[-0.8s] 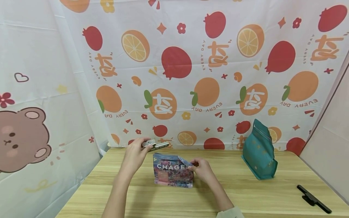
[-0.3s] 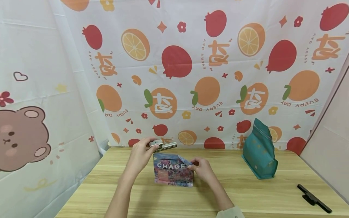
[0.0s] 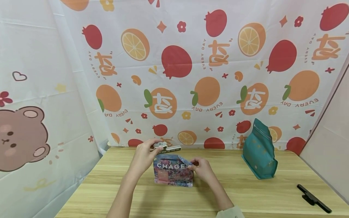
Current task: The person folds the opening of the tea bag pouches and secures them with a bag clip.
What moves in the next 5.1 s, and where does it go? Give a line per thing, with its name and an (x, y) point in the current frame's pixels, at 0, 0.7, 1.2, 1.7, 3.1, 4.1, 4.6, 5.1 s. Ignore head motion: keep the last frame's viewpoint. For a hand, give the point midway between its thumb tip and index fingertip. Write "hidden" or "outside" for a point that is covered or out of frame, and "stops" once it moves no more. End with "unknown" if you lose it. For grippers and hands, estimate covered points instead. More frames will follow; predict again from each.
white and dark green bag clip: (164, 149) (170, 152) (171, 151) (173, 150) (172, 151) (176, 154) (178, 157) (179, 157)
left hand: (153, 146) (161, 149) (162, 147) (163, 149) (164, 146) (170, 149) (174, 152) (174, 153)

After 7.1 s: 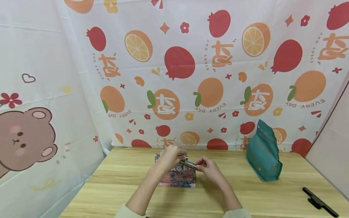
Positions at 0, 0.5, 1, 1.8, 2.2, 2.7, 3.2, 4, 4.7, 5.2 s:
colorful CHAGEE tea pouch: (177, 174) (177, 175) (176, 173) (175, 173) (175, 174) (174, 173) (170, 172) (166, 169) stops
white and dark green bag clip: (182, 161) (181, 161) (178, 157) (178, 157) (178, 157) (177, 157) (173, 156) (169, 153) stops
left hand: (178, 157) (178, 157) (171, 147) (151, 154) (151, 164) (150, 164) (147, 163) (141, 160) (140, 162) (137, 174)
right hand: (187, 166) (187, 167) (186, 166) (182, 170) (182, 172) (180, 171) (177, 171) (172, 167) (177, 169) (190, 170)

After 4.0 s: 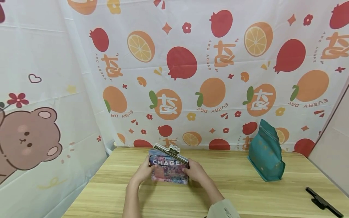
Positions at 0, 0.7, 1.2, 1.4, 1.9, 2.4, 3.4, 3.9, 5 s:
left hand: (144, 160) (143, 162) (140, 174) (142, 175) (167, 179) (189, 176) (206, 173) (212, 171) (228, 157)
right hand: (174, 167) (180, 169) (193, 170) (199, 168) (222, 161) (245, 154) (269, 155) stops

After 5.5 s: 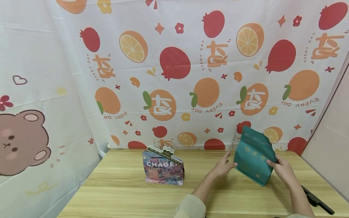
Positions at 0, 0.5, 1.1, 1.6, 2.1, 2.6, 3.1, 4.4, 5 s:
teal tea pouch: (255, 157) (254, 157) (255, 157) (255, 158) (251, 158) (248, 159) (245, 159) (239, 159) (235, 160)
left hand: (225, 157) (231, 159) (231, 161) (231, 162) (227, 164) (224, 164) (221, 165) (214, 166) (211, 163)
right hand: (261, 157) (260, 158) (263, 158) (262, 157) (258, 158) (254, 158) (251, 158) (244, 159) (239, 159)

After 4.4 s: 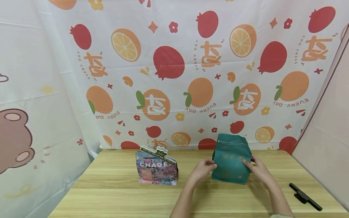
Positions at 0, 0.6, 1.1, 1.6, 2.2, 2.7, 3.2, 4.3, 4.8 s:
teal tea pouch: (232, 159) (227, 159) (225, 159) (222, 159) (222, 159) (219, 160) (216, 161) (213, 161) (212, 161)
left hand: (207, 165) (205, 163) (202, 164) (198, 159) (201, 156) (198, 158) (195, 159) (192, 158) unknown
right hand: (237, 158) (232, 158) (229, 158) (226, 158) (225, 158) (223, 159) (220, 160) (216, 160) (216, 160)

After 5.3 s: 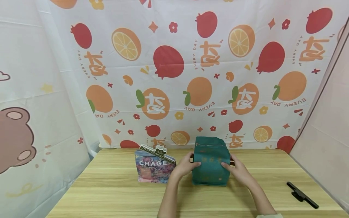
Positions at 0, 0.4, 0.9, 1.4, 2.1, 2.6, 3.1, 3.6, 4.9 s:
left hand: (190, 159) (190, 159) (190, 156) (192, 145) (198, 138) (212, 142) (211, 143) (212, 142) (211, 146)
right hand: (214, 160) (214, 159) (214, 158) (217, 152) (219, 143) (218, 145) (217, 146) (213, 147) (214, 149)

